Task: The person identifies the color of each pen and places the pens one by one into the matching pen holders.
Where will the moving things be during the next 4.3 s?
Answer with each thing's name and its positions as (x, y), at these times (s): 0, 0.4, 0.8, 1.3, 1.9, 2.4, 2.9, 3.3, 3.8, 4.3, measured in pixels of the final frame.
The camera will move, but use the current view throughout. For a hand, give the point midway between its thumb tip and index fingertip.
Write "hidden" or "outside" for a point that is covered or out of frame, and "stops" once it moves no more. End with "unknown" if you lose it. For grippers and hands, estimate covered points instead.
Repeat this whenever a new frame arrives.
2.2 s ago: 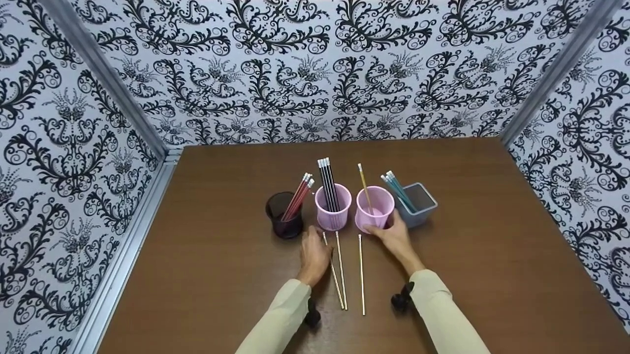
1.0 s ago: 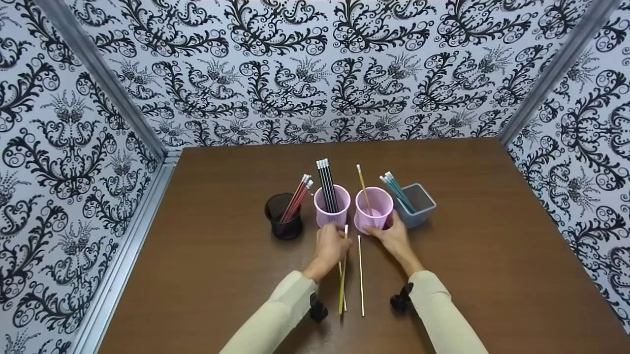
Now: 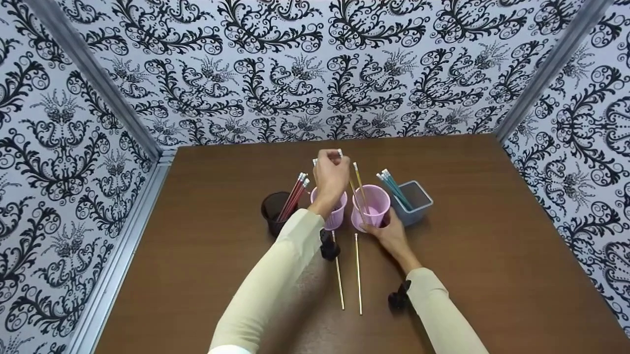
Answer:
left hand: (344, 159) (338, 157) (352, 168) (350, 173) (351, 179) (352, 195) (349, 228) (339, 243) (336, 245) (340, 249)

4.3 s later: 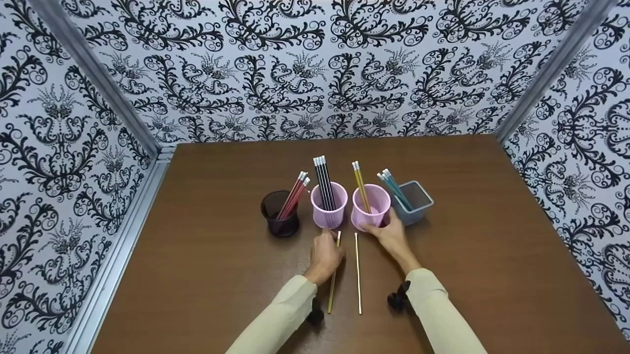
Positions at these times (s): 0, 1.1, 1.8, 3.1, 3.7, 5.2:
yellow pencil: (334, 272) (359, 210) (365, 177) (369, 185) (367, 190) hidden
left hand: (340, 248) (364, 178) (358, 156) (365, 170) (365, 180) (356, 251)

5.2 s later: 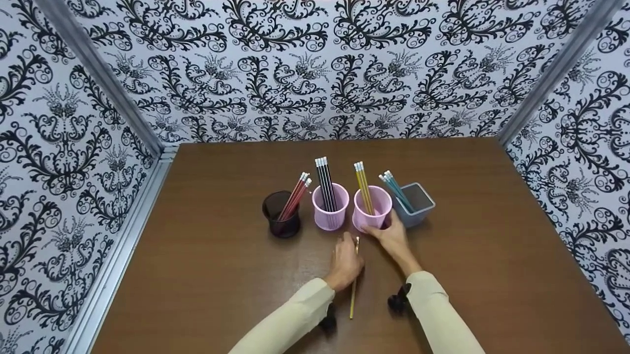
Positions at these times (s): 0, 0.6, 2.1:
yellow pencil: (354, 278) (351, 261) (354, 179)
left hand: (357, 253) (360, 232) (346, 159)

